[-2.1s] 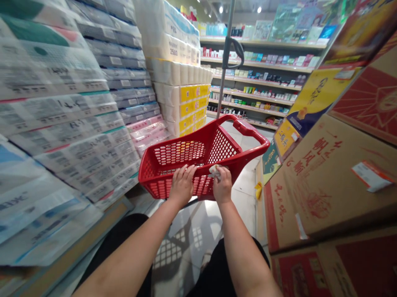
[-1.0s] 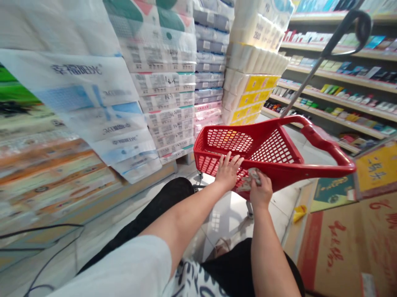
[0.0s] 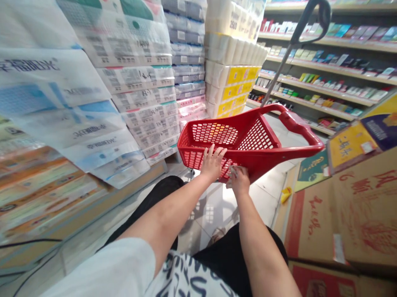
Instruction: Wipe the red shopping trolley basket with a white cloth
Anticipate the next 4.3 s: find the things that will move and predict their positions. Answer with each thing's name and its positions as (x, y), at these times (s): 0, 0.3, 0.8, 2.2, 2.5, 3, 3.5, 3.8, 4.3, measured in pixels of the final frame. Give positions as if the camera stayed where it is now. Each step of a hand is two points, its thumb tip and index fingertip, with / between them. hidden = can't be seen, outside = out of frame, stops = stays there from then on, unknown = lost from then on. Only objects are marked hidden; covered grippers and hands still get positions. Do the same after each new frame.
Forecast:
red shopping trolley: (233, 148) (231, 148) (229, 148) stops
white cloth: (233, 173) (229, 173) (229, 178) (227, 180) (229, 177) (238, 174) (229, 178) (225, 180) (240, 166)
right hand: (235, 172)/(233, 167) (230, 173)/(228, 167) (227, 177)/(225, 171) (226, 179)/(223, 174) (230, 177)/(228, 171) (240, 175)/(240, 172) unknown

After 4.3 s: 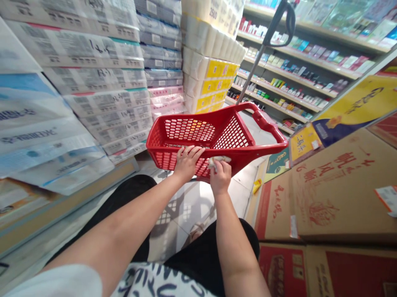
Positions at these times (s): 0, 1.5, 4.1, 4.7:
white cloth: (218, 162) (223, 167) (217, 176) (219, 165)
right hand: (215, 167)/(214, 162) (224, 168)/(227, 162) (222, 171)/(224, 169) (220, 165)/(220, 156)

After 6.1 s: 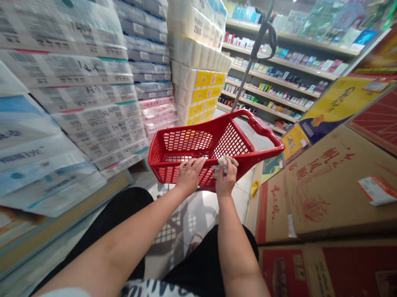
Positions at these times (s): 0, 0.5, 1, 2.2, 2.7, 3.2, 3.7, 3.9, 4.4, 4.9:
red shopping trolley: (206, 153) (207, 153) (208, 153) (210, 161) (208, 172) (191, 189) (164, 206) (164, 201) (169, 177) (177, 165)
white cloth: (223, 164) (222, 165) (225, 164) (236, 173) (244, 180) (232, 192) (214, 195) (213, 192) (207, 118) (204, 127)
left hand: (198, 174)/(205, 160) (198, 174)/(205, 160) (196, 174)/(205, 160) (221, 193)/(226, 177) (230, 207)/(239, 192) (225, 219)/(231, 200) (208, 217)/(210, 217) (202, 207)/(201, 212) (190, 142)/(194, 140) (169, 128)/(169, 117)
right hand: (222, 167)/(224, 158) (225, 164)/(229, 156) (222, 167)/(224, 158) (237, 174)/(234, 169) (246, 181)/(241, 176) (234, 190)/(229, 183) (215, 194)/(210, 188) (212, 190)/(207, 186) (208, 126)/(206, 114) (205, 129)/(201, 125)

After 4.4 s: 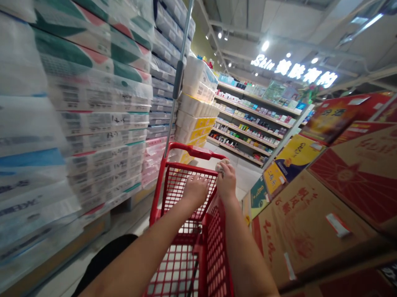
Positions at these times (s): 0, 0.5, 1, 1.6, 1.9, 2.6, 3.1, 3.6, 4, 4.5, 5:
red shopping trolley: (189, 223) (189, 207) (193, 214) stops
white cloth: (221, 167) (211, 170) (214, 172) (205, 166) (207, 168) (209, 170) (202, 165) (196, 166) (206, 168) (206, 169) (215, 171)
left hand: (208, 187)/(208, 183) (182, 170)/(182, 161) (187, 175)/(186, 163) (187, 175)/(187, 164) stops
right hand: (222, 173)/(219, 163) (213, 171)/(209, 168) (214, 171)/(211, 167) (206, 174)/(201, 166) (208, 175)/(203, 167) (211, 175)/(209, 168) (200, 174)/(198, 165) (198, 176)/(193, 169) (207, 176)/(202, 168) (209, 175)/(205, 167) (217, 175)/(216, 168)

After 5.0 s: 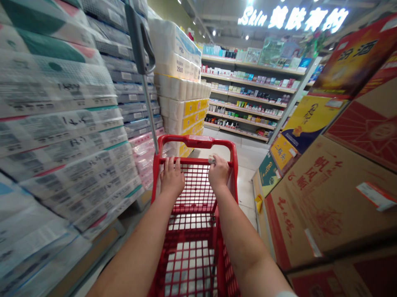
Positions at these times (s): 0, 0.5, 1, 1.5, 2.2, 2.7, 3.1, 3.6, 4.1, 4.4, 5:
white cloth: (212, 160) (206, 159) (208, 159) (211, 160) (206, 160) (201, 160) (201, 160) (206, 161) (202, 159) (200, 159) (198, 160)
right hand: (215, 164)/(213, 155) (208, 166)/(204, 158) (208, 165)/(207, 155) (214, 164)/(211, 157) (207, 167)/(204, 157) (205, 168)/(199, 159) (205, 168)/(200, 158) (207, 167)/(203, 157) (206, 167)/(201, 158) stops

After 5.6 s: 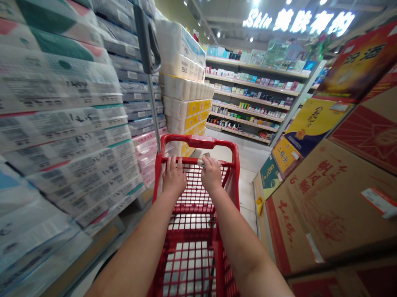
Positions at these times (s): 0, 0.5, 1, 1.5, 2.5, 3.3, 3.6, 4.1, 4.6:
white cloth: (203, 159) (206, 159) (196, 157) (194, 158) (194, 162) (191, 165) (193, 162) (193, 160) (190, 168)
right hand: (205, 168)/(201, 157) (207, 167)/(204, 157) (202, 169)/(195, 158) (198, 170)/(190, 163) (194, 172)/(191, 168) (193, 172)/(188, 168) (195, 170)/(191, 161) (192, 172)/(187, 165) (195, 173)/(189, 169)

